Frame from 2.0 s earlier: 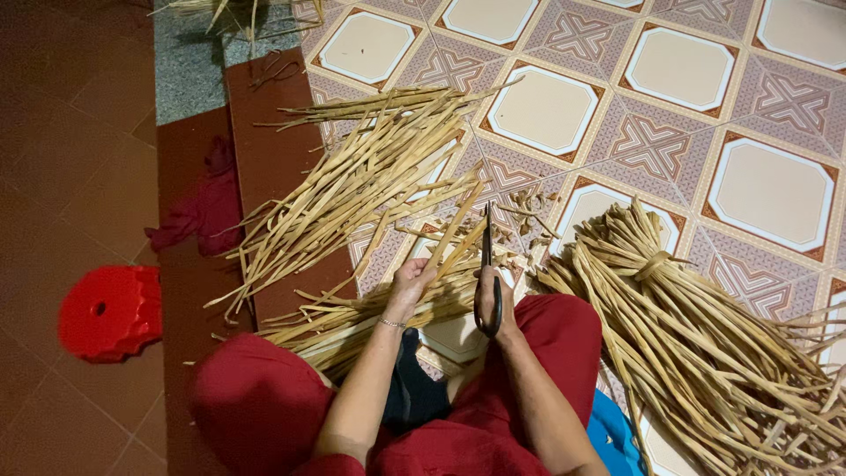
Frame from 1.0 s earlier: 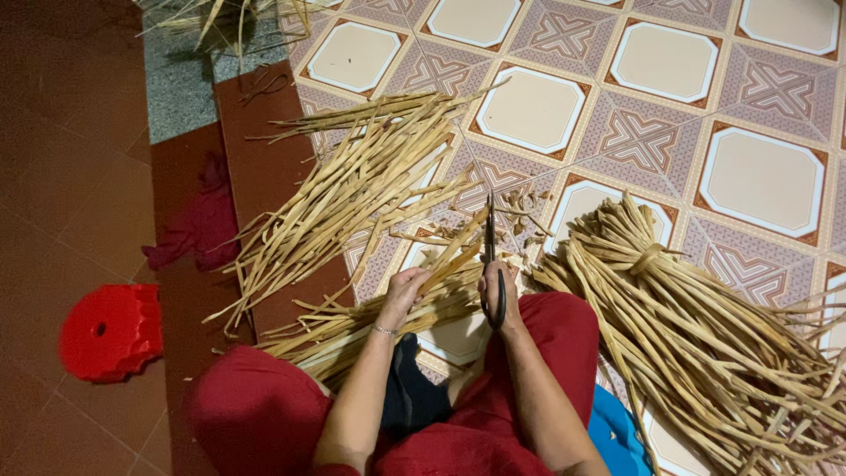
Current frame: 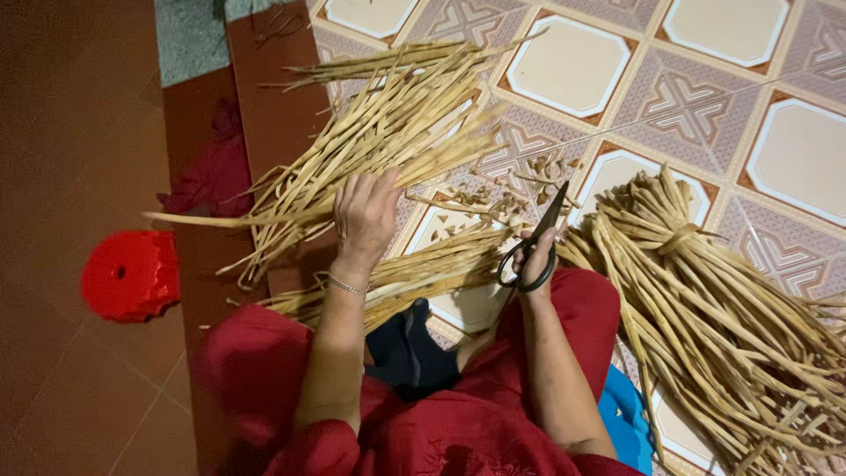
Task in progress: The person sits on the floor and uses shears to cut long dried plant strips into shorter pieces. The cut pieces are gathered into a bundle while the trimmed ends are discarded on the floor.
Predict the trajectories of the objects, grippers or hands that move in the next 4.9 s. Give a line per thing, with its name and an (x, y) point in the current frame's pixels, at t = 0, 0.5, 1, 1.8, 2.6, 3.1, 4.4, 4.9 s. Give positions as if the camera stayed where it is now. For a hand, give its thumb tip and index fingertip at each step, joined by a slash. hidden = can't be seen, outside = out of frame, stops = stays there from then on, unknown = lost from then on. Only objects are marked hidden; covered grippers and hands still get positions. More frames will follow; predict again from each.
black metal shears: (538, 238) (541, 238) (533, 231) (524, 234) (498, 237) (499, 236) (532, 235) (539, 229)
dried plant strip: (346, 205) (391, 266) hidden hidden hidden hidden hidden hidden
dried plant strip: hidden hidden hidden (389, 152) (421, 219) (419, 224) (393, 213) (414, 260)
left hand: (392, 192)/(392, 174) (431, 261)/(430, 263) (442, 235)/(444, 209) (399, 143)/(406, 153) (431, 219)/(432, 213) (428, 227)/(429, 220) (401, 208)/(401, 206) (434, 264)/(439, 255)
right hand: (554, 230)/(520, 236) (560, 229)/(524, 233) (541, 224)/(518, 232) (531, 230)/(509, 235) (507, 243)/(486, 231) (508, 243)/(487, 232) (548, 230)/(518, 236) (525, 226)/(522, 244)

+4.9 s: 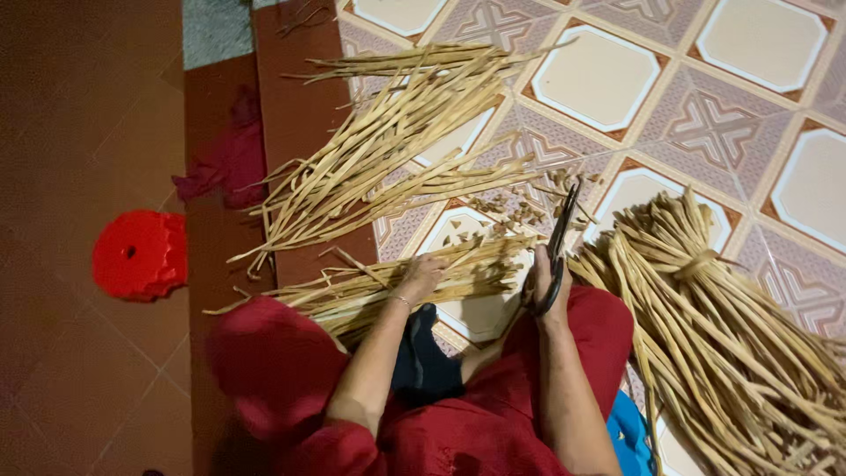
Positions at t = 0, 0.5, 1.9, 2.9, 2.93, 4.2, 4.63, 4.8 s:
black metal shears: (555, 249) (534, 250) (528, 252) (521, 247) (521, 247) (523, 255) (515, 253) (512, 256)
dried plant strip: hidden hidden (423, 242) (445, 241) (445, 241) hidden hidden hidden
dried plant strip: hidden hidden hidden hidden hidden (412, 222) (443, 213) (446, 216)
left hand: (443, 274)/(448, 265) (420, 214)/(408, 187) (445, 240)/(439, 222) (455, 242)/(449, 239) (455, 243)/(449, 240) (434, 226)/(429, 216) (451, 218)/(445, 218) (455, 222)/(450, 222)
right hand: (541, 245)/(536, 262) (520, 257)/(521, 267) (535, 247)/(516, 254) (532, 249)/(508, 248) (532, 248)/(508, 249) (528, 252)/(509, 260) (524, 255)/(502, 254) (522, 259)/(501, 256)

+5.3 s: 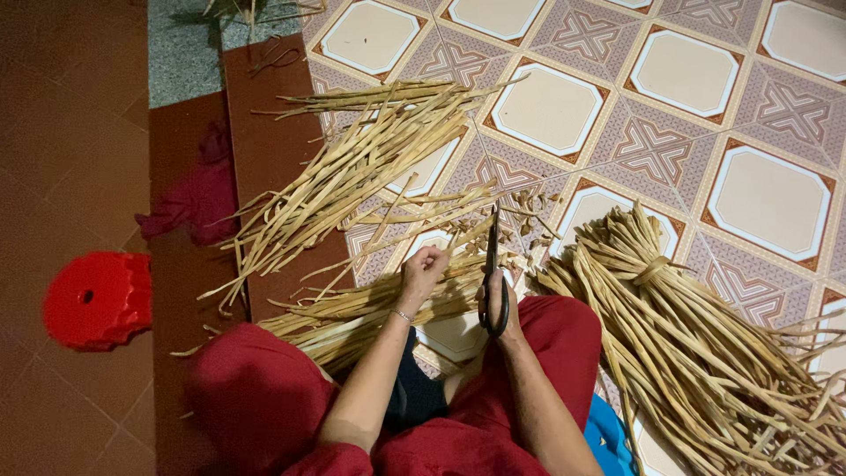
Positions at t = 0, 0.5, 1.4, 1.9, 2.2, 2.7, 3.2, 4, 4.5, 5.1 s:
black metal shears: (493, 270) (498, 271) (501, 268) (494, 267) (491, 272) (506, 266) (513, 264) (525, 272) (513, 272) (506, 272)
thin dried plant strip: (366, 247) (366, 247) (366, 247) (371, 234) (401, 236) (430, 259) (433, 263) (409, 261) hidden hidden
wide dried plant strip: hidden hidden hidden hidden hidden hidden hidden (399, 215) (399, 215) (428, 241)
left hand: (446, 258)/(444, 258) (449, 262)/(448, 264) (414, 239)/(401, 225) (401, 239)/(388, 233) (417, 239)/(413, 228) (431, 262)/(442, 250) (439, 265)/(442, 259) (421, 264)/(417, 262) (421, 237)/(416, 216) (437, 245)/(436, 238)
right hand: (499, 272)/(481, 271) (500, 270)/(485, 278) (505, 263)/(489, 271) (497, 264)/(482, 273) (493, 269)/(479, 276) (516, 272)/(495, 266) (518, 269)/(497, 266) (540, 268)/(507, 268) (523, 265)/(499, 274) (504, 263)/(489, 271)

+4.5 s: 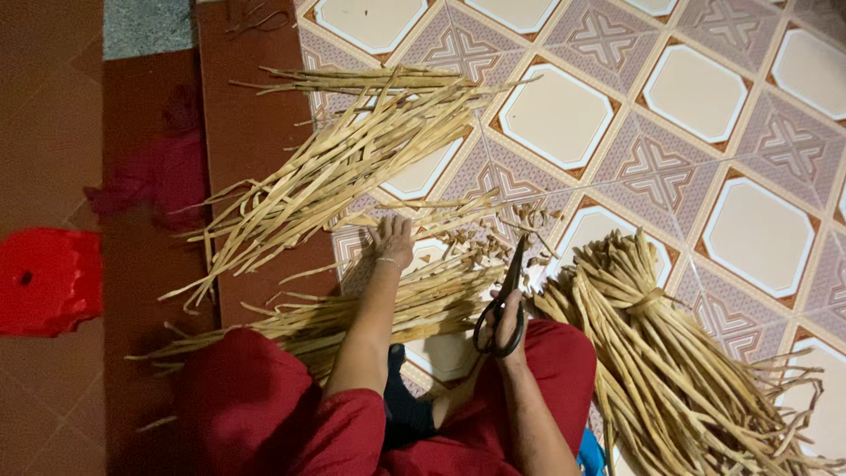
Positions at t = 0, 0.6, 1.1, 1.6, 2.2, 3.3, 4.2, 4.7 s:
black metal shears: (506, 296) (499, 295) (495, 294) (494, 295) (479, 292) (460, 305) (514, 298) (503, 298)
wide dried plant strip: (399, 229) (422, 259) (382, 297) (414, 279) (417, 287) (430, 286) (415, 291) hidden
left hand: (410, 243)/(407, 220) (429, 258)/(427, 250) (386, 295)/(392, 283) (419, 268)/(420, 269) (425, 285)/(428, 276) (444, 259)/(446, 257) (461, 273)/(461, 261) (438, 276)/(434, 266)
right hand: (518, 291)/(491, 295) (498, 287)/(481, 291) (498, 290)/(481, 293) (497, 293)/(480, 296) (480, 298)/(467, 310) (454, 321)/(461, 299) (524, 302)/(499, 291) (511, 296)/(487, 300)

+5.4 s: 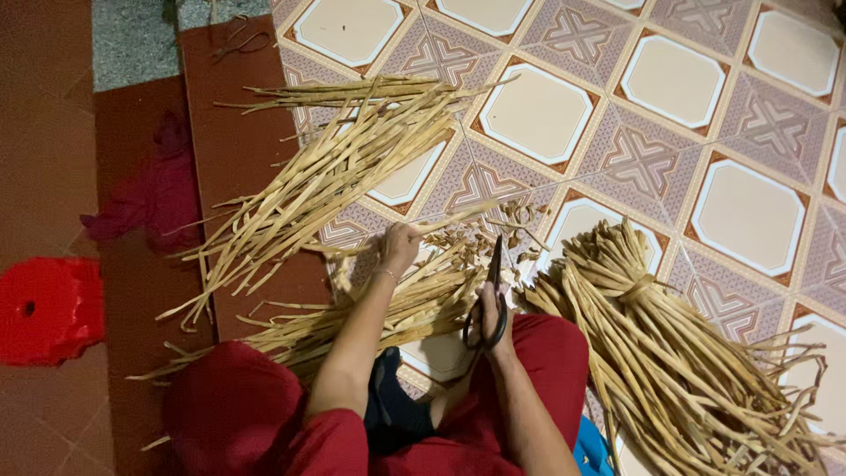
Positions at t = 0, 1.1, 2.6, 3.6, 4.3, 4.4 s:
black metal shears: (489, 294) (478, 283) (457, 298) (472, 290) (423, 315) (426, 311)
long bent dried plant strip: (404, 233) (417, 284) (410, 283) (363, 254) (212, 220) (279, 231)
left hand: (418, 237)/(417, 238) (434, 275)/(430, 272) (424, 272)/(424, 271) (376, 245)/(381, 251) (179, 239)/(180, 216) (304, 220)/(320, 202)
right hand: (489, 287)/(476, 294) (479, 283)/(469, 304) (462, 304)/(450, 311) (466, 292)/(463, 305) (424, 325)/(431, 315) (422, 317)/(430, 307)

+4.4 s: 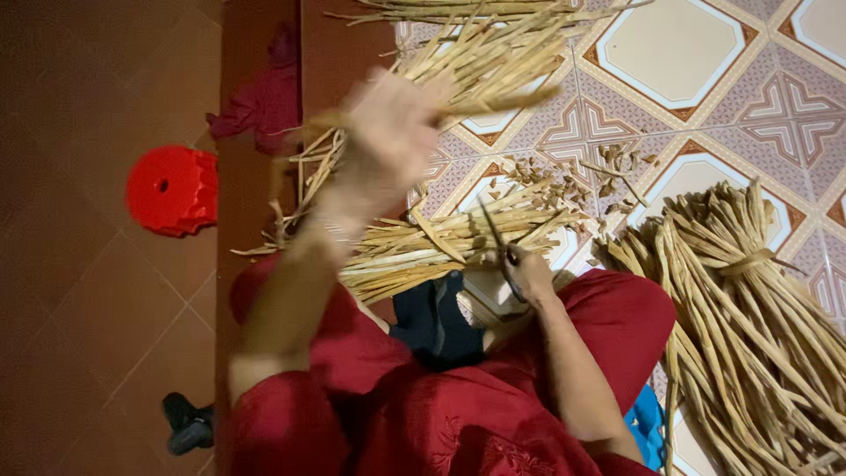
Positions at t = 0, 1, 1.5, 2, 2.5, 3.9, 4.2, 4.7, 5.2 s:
black metal shears: (502, 249) (609, 228) (593, 230) (519, 232) (519, 249) (519, 249) (521, 230) (526, 221) (640, 200)
loose bundle of dried plant strips: (410, 249) (424, 245) (419, 237) (457, 191) (492, 230) (460, 189) (414, 151) (355, 140) (341, 144)
left hand: (422, 112)/(442, 92) (466, 262)/(474, 202) (449, 241)/(449, 215) (469, 210)/(466, 185) (519, 260)/(519, 186) (470, 211)/(460, 189) (422, 180)/(409, 141) (382, 153)/(378, 114) (351, 161)/(342, 127)
right hand: (497, 254)/(506, 246) (600, 226)/(587, 240) (587, 221)/(580, 227) (508, 246)/(525, 232) (518, 233)/(504, 221) (497, 239)/(510, 220) (508, 251)/(520, 241) (515, 236)/(545, 225) (620, 203)/(630, 198)

